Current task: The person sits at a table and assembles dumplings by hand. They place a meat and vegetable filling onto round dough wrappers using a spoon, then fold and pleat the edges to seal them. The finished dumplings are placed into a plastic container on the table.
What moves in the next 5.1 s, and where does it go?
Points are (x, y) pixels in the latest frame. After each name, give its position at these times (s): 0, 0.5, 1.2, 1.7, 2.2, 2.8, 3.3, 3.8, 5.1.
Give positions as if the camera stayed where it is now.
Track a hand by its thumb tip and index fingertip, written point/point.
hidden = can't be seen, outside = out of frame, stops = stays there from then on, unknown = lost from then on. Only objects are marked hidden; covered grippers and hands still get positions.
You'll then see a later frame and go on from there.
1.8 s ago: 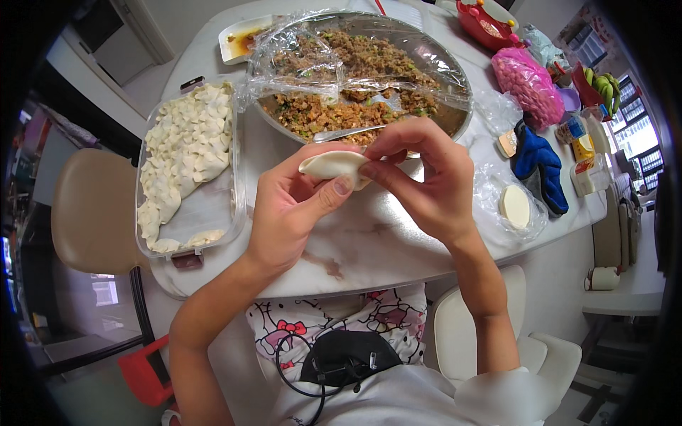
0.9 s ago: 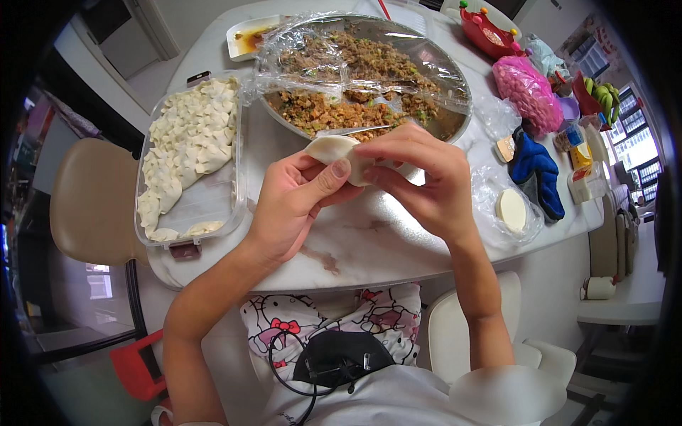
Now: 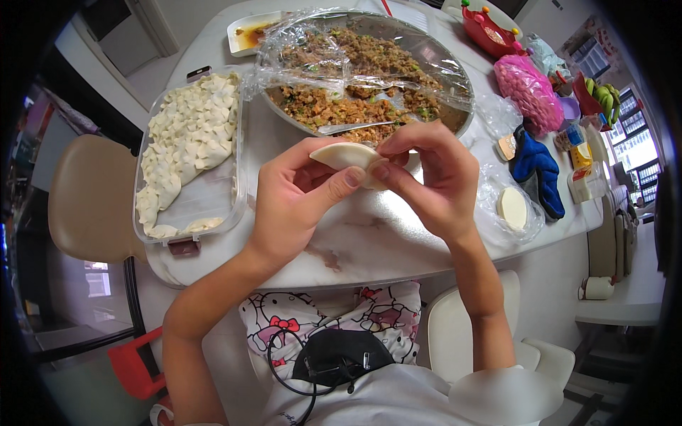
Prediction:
white pleated dumpling: (351, 160) (351, 159) (361, 175) (357, 178) (364, 180) (364, 180) (359, 185) (366, 186) (160, 203)
left hand: (354, 176)/(354, 144) (348, 166)/(353, 141) (346, 163)/(354, 152) (346, 161)/(350, 149) (341, 166)/(344, 151) (346, 168)/(347, 154) (346, 166)/(351, 155) (353, 171)/(349, 157) (165, 213)/(161, 197)
right hand: (377, 169)/(385, 152) (382, 158)/(379, 123) (376, 173)/(371, 155) (373, 183)/(369, 166) (370, 178)/(389, 156) (385, 158)/(380, 122) (372, 182)/(370, 166) (368, 180)/(371, 166) (368, 115)/(359, 115)

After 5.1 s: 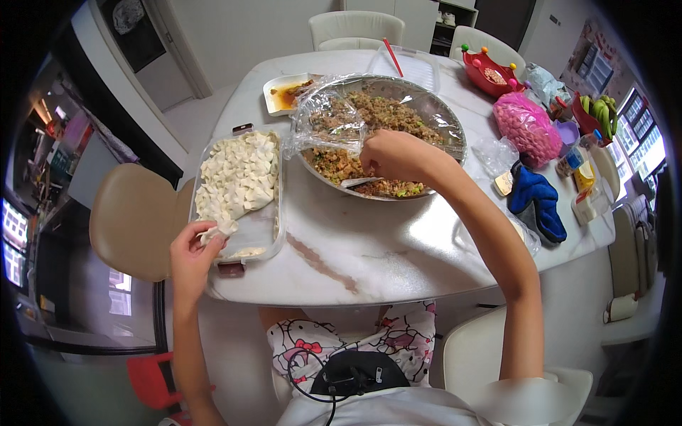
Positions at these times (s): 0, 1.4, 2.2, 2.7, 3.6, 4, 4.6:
white pleated dumpling: (218, 231) (227, 217) stops
metal spoon: (371, 179) (423, 148) (459, 148) stops
round dough dumpling wrapper: hidden hidden hidden hidden (504, 233) (506, 233) (458, 249)
left hand: (219, 240)/(216, 227) (229, 220)/(225, 214) (233, 221)/(230, 213) (195, 204)/(194, 208) (419, 265)/(402, 266) (424, 254)/(409, 256) (443, 270)/(452, 227)
right hand: (381, 169)/(374, 169) (430, 128)/(435, 128) (477, 125)/(472, 133) (471, 130)/(469, 142) (509, 229)/(501, 220) (510, 225)/(508, 218) (469, 239)/(467, 231)

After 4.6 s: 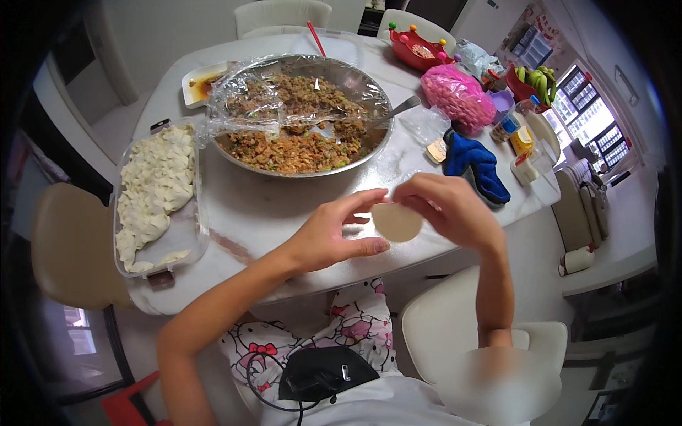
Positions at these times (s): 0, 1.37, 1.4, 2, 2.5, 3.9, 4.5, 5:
metal spoon: (388, 116) (359, 126) (359, 126) (355, 125) (354, 127) (378, 145) (391, 151) (369, 123)
round dough dumpling wrapper: (396, 220) (340, 218) (340, 218) (339, 215) (338, 214) (346, 204) (340, 202) (339, 208)
left hand: (384, 245)/(387, 198) (334, 207)/(343, 207) (334, 207)/(343, 207) (332, 222)/(346, 210) (333, 222)/(348, 209) (319, 227)/(359, 186) (324, 232)/(357, 188) (328, 237)/(353, 197)
right hand: (408, 206)/(404, 199) (384, 114)/(379, 116) (383, 114)/(378, 116) (389, 93)/(378, 102) (384, 103)/(374, 109) (415, 93)/(400, 103) (457, 123)/(440, 129) (409, 105)/(398, 108)

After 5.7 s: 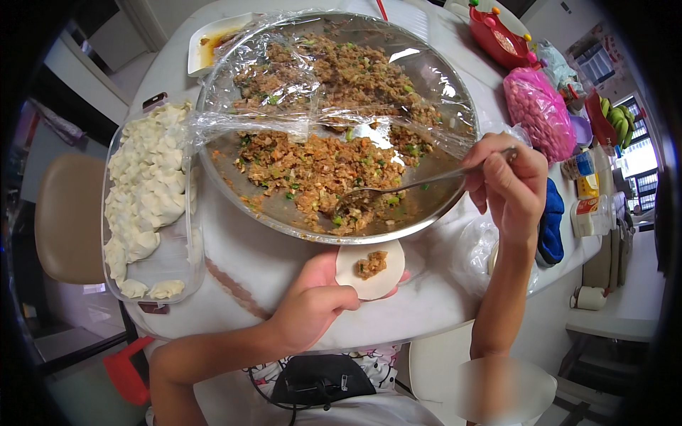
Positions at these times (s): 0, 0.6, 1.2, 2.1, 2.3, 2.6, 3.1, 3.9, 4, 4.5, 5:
metal spoon: (422, 181) (427, 172) (425, 173) (468, 341) (465, 374) (434, 405) (363, 419) (340, 423) (338, 422) (345, 408) (446, 286)
round dough dumpling wrapper: (371, 267) (368, 268) (362, 266) (367, 275) (372, 292) (341, 339) (302, 350) (290, 370) (287, 369) (285, 358) (309, 333)
left hand: (358, 304)/(393, 252) (342, 308)/(390, 249) (328, 300)/(377, 246) (332, 318)/(388, 244) (341, 332)/(399, 262) (312, 373)/(362, 308) (285, 381)/(318, 323) (264, 398)/(308, 341) (262, 398)/(306, 341) (261, 382)/(300, 333) (296, 355)/(321, 308)
right hand: (490, 156)/(467, 159) (487, 126)/(470, 133) (498, 124)/(472, 133) (529, 372)/(524, 327) (515, 390)/(517, 350) (492, 419)/(493, 381) outside/(410, 418) outside outside (395, 414)/outside (523, 271)/(513, 252)

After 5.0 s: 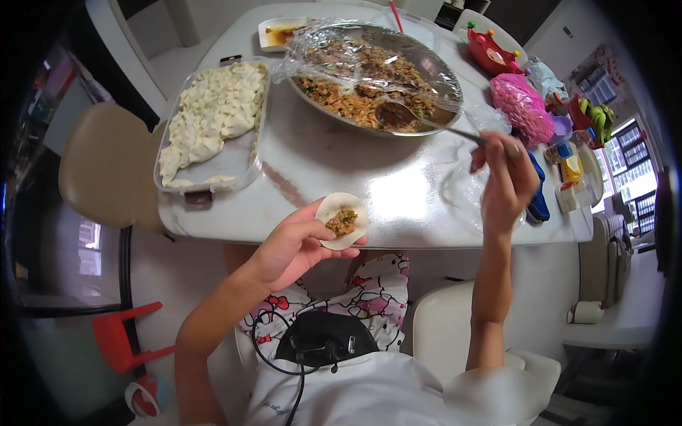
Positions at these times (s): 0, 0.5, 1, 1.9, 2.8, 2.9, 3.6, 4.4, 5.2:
metal spoon: (442, 128) (439, 118) (449, 98) stops
round dough dumpling wrapper: (342, 220) (347, 195) (343, 187) (323, 246) (304, 268) (304, 269) (297, 255) (307, 250) (290, 229)
left hand: (330, 234)/(353, 205) (335, 187)/(356, 175) (331, 180)/(354, 169) (311, 237)/(333, 222) (294, 261)/(317, 241) (291, 262)/(315, 241) (283, 257)/(285, 236) (297, 247)/(294, 224) (261, 216)/(287, 209)
right hand: (494, 144)/(484, 133) (460, 116)/(455, 115) (471, 81)/(470, 82) (346, 272)/(342, 268) (318, 262)/(307, 246) (315, 260)/(309, 250) (305, 259)/(305, 234) (311, 250)/(311, 236) (312, 238)/(313, 216)

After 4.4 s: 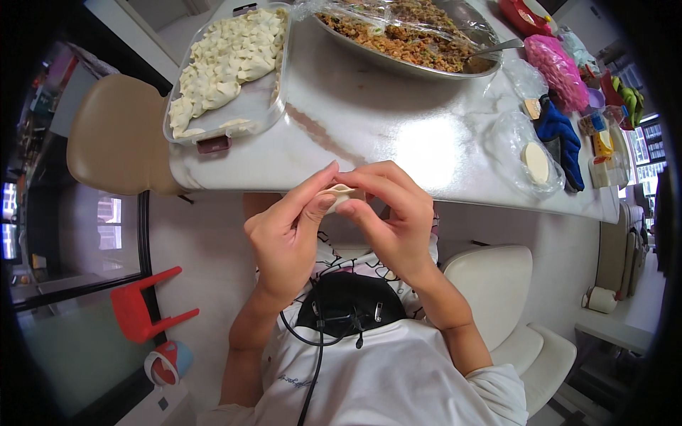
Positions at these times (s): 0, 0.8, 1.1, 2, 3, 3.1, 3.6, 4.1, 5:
round dough dumpling wrapper: (338, 196) (319, 171) (360, 92) (386, 55) (386, 63) (382, 66) (391, 65) stops
left hand: (327, 192)/(323, 165) (285, 156)/(315, 150) (351, 79)/(371, 85) (396, 76)/(395, 42) (383, 65)/(380, 43) (383, 65)/(373, 38) (392, 72)/(390, 62) (388, 75)/(391, 68) (390, 79)/(391, 54)
right hand: (343, 196)/(343, 179) (343, 182)/(345, 156) (391, 104)/(389, 92) (421, 76)/(416, 57) (414, 71)/(433, 47) (421, 72)/(424, 39) (421, 76)/(418, 57) (420, 79)/(415, 64) (421, 76)/(425, 48)

